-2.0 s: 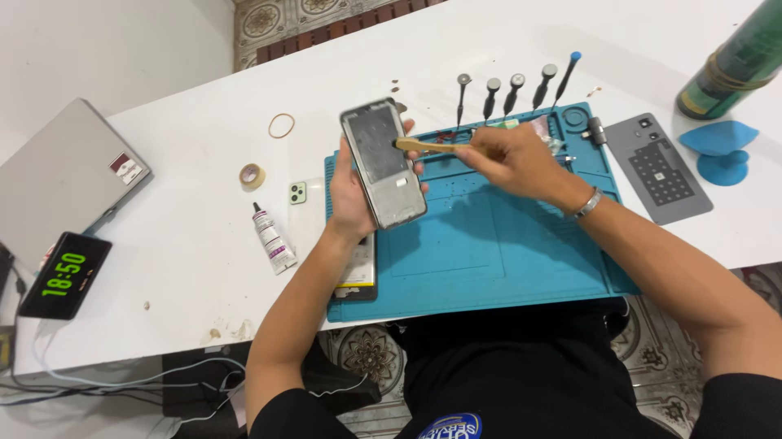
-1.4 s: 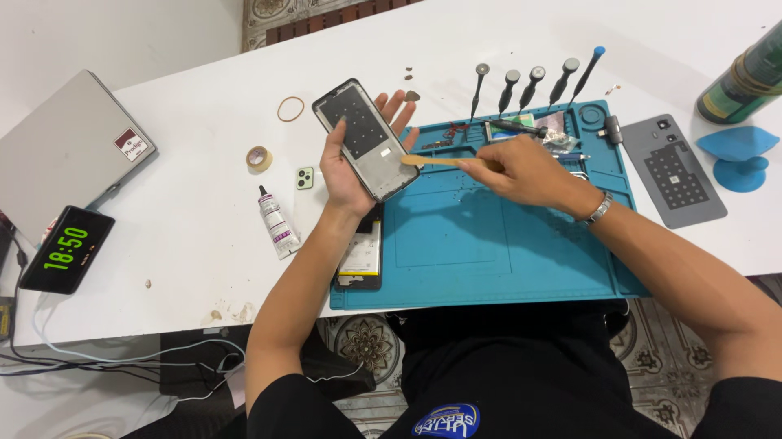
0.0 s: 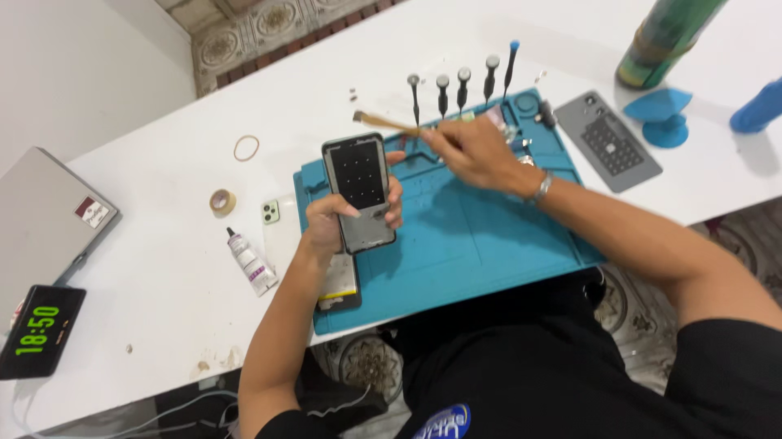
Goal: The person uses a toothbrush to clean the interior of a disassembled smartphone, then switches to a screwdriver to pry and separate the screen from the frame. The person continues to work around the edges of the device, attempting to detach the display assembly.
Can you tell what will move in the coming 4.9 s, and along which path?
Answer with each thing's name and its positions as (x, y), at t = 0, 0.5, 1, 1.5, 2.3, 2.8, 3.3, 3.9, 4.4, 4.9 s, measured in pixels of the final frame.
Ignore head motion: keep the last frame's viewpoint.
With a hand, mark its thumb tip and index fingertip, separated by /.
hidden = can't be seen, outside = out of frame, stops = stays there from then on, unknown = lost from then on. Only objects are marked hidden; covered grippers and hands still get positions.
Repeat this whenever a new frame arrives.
disassembled smartphone frame: (359, 193) (330, 176) (318, 184) (316, 191) (338, 193) (383, 225) (386, 231) (383, 236) (357, 220) (350, 216)
wooden toothbrush: (406, 129) (409, 184) (404, 206) (419, 196) (416, 192) (417, 178) (407, 242) (409, 268) (444, 191) (443, 212)
dark slim precision knife: (464, 143) (464, 143) (464, 143) (464, 143) (464, 143) (464, 143) (464, 143) (464, 143) (460, 164) (456, 188)
left hand: (348, 214)/(403, 151) (314, 152)/(336, 118) (283, 164)/(312, 135) (292, 170)/(309, 139) (307, 173)/(346, 139) (351, 196)/(417, 184) (341, 195)/(418, 184) (379, 209)/(415, 191) (349, 202)/(379, 182) (319, 196)/(354, 191)
right hand: (412, 130)/(436, 154) (408, 189)/(441, 202) (410, 209)/(436, 221) (421, 199)/(459, 213) (418, 199)/(456, 202) (421, 180)/(447, 196) (415, 247)/(437, 245) (411, 278)/(442, 260) (431, 184)/(456, 185) (456, 143)/(489, 160)

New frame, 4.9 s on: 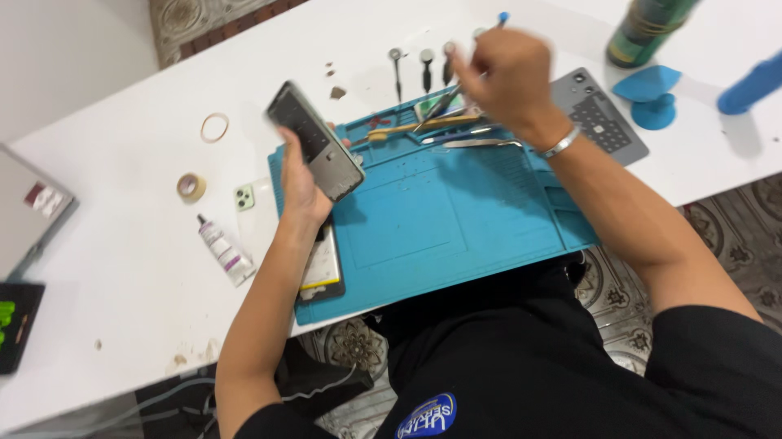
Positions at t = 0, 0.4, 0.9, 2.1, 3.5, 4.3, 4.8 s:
disassembled smartphone frame: (315, 141) (287, 164) (297, 134) (316, 150) (365, 177) (369, 181) (374, 181)
blue-capped screwdriver: (501, 24) (501, 24) hidden (539, 6) (408, 150) (414, 170) (417, 189)
dark slim precision knife: (439, 106) (444, 130) stops
left hand: (276, 113)/(320, 113) (266, 131)/(313, 136) (284, 111)/(302, 99) (333, 175)/(336, 104) (372, 205)/(388, 156) (377, 211)/(388, 150) (378, 215)/(385, 143)
right hand: (439, 44)/(477, 67) outside unknown

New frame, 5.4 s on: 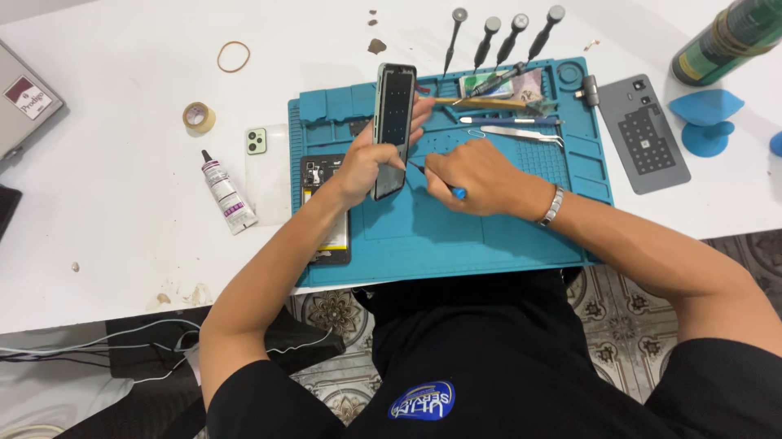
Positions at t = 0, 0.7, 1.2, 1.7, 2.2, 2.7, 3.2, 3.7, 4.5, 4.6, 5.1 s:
disassembled smartphone frame: (393, 130) (392, 134) (394, 139) (395, 141) (401, 146) (404, 149) (408, 155) (403, 159) (400, 163) stops
blue-capped screwdriver: (435, 178) (441, 199) (441, 206) (444, 204) (441, 209) (439, 209) (467, 157) (454, 141) (447, 142) stops
left hand: (393, 167)/(419, 94) (396, 168)/(415, 122) (404, 157)/(417, 132) (368, 119)/(421, 126) (376, 126)/(424, 134) (376, 126)/(428, 139) (373, 139)/(433, 147) (377, 139)/(432, 150) (377, 145)/(431, 145) (377, 144)/(432, 144) (371, 144)/(425, 143)
right hand: (432, 177)/(446, 178) (437, 204)/(453, 201) (439, 208)/(458, 210) (439, 204)/(461, 209) (432, 207)/(457, 215) (427, 201)/(454, 223) (465, 139)/(469, 168) (451, 147)/(437, 146) (443, 148)/(430, 144) stops

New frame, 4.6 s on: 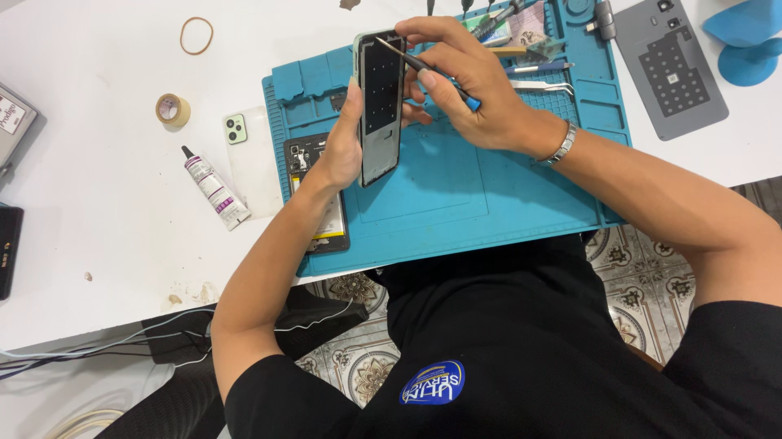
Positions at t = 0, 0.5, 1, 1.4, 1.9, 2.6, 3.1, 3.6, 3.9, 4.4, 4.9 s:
disassembled smartphone frame: (380, 107) (375, 109) (368, 114) (365, 116) stops
blue-capped screwdriver: (430, 72) (425, 75) (420, 76) (417, 80) (417, 91) (411, 118) (414, 104) (409, 108) (409, 108) (407, 106) (407, 99)
left hand: (348, 87)/(416, 80) (341, 87)/(407, 79) (335, 89)/(404, 84) (333, 92)/(400, 85) (334, 103)/(400, 110) (348, 117)/(396, 128) (338, 113)/(396, 134) (338, 118)/(396, 128) (338, 119)/(395, 121) (338, 115)/(397, 116) (338, 108)/(398, 108)
right hand: (425, 80)/(409, 76) (420, 79)/(405, 78) (417, 82)/(407, 86) (414, 86)/(405, 87) (411, 95)/(405, 98) (409, 119)/(385, 105) (410, 103)/(397, 118) (408, 105)/(396, 120) (409, 106)/(394, 118) (405, 104)/(394, 116) (405, 96)/(379, 86)

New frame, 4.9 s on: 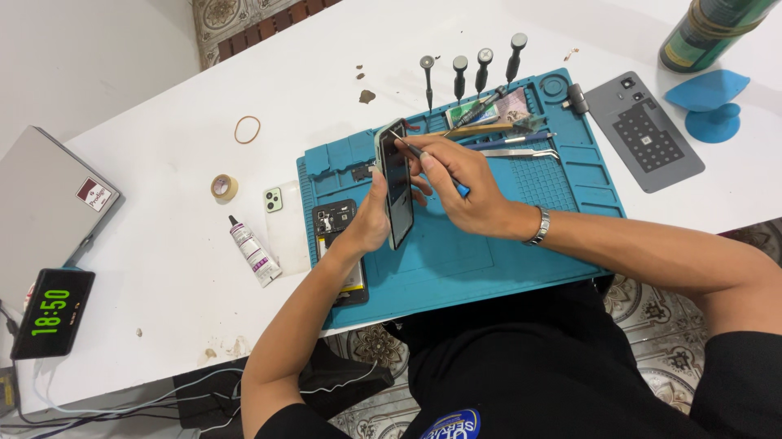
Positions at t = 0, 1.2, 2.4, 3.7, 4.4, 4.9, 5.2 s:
blue-capped screwdriver: (429, 162) (425, 184) (438, 172) (444, 141) (444, 142) (451, 153) (444, 176)
left hand: (371, 172)/(422, 170) (356, 174)/(421, 185) (358, 161)/(423, 161) (358, 163)/(423, 156) (360, 165)/(425, 162) (373, 167)/(409, 135) (375, 167)/(406, 136)
right hand: (426, 159)/(405, 153) (419, 190)/(427, 204) (437, 173)/(436, 177) (438, 147)/(437, 139) (439, 146)/(437, 137) (444, 149)/(463, 158) (440, 175)/(452, 176)

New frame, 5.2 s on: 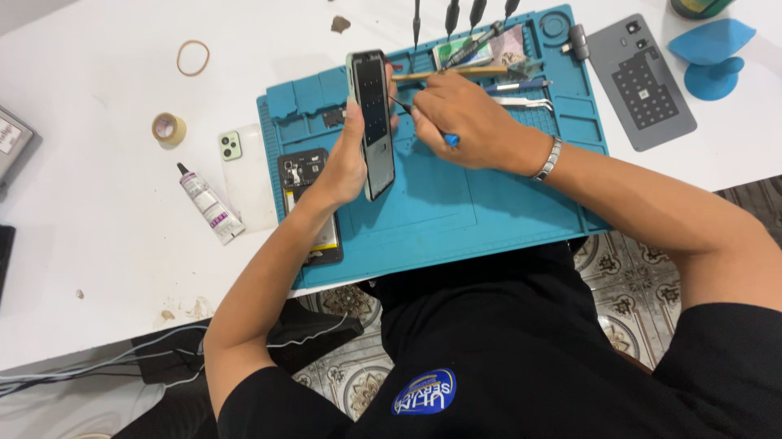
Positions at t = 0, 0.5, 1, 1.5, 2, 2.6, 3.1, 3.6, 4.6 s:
disassembled smartphone frame: (371, 124) (374, 120) (372, 115) (366, 121) (369, 126) (361, 134) (347, 133) (357, 134) (359, 131)
blue-capped screwdriver: (424, 121) (421, 152) (419, 170) (419, 183) (422, 200) (432, 162) (432, 159) (422, 167) (416, 160)
left hand: (347, 106)/(382, 72) (349, 102)/(379, 69) (344, 99)/(381, 72) (337, 97)/(385, 89) (341, 102)/(389, 90) (318, 92)/(390, 81) (353, 124)/(371, 96) (359, 146)/(386, 113) (364, 149)/(386, 109)
right hand: (420, 119)/(433, 121) (414, 152)/(433, 151) (414, 173)/(436, 172) (415, 186)/(435, 183) (417, 203)/(442, 202) (431, 159)/(437, 182) (423, 156)/(437, 177) (407, 179)/(423, 175) (404, 171)/(413, 169)

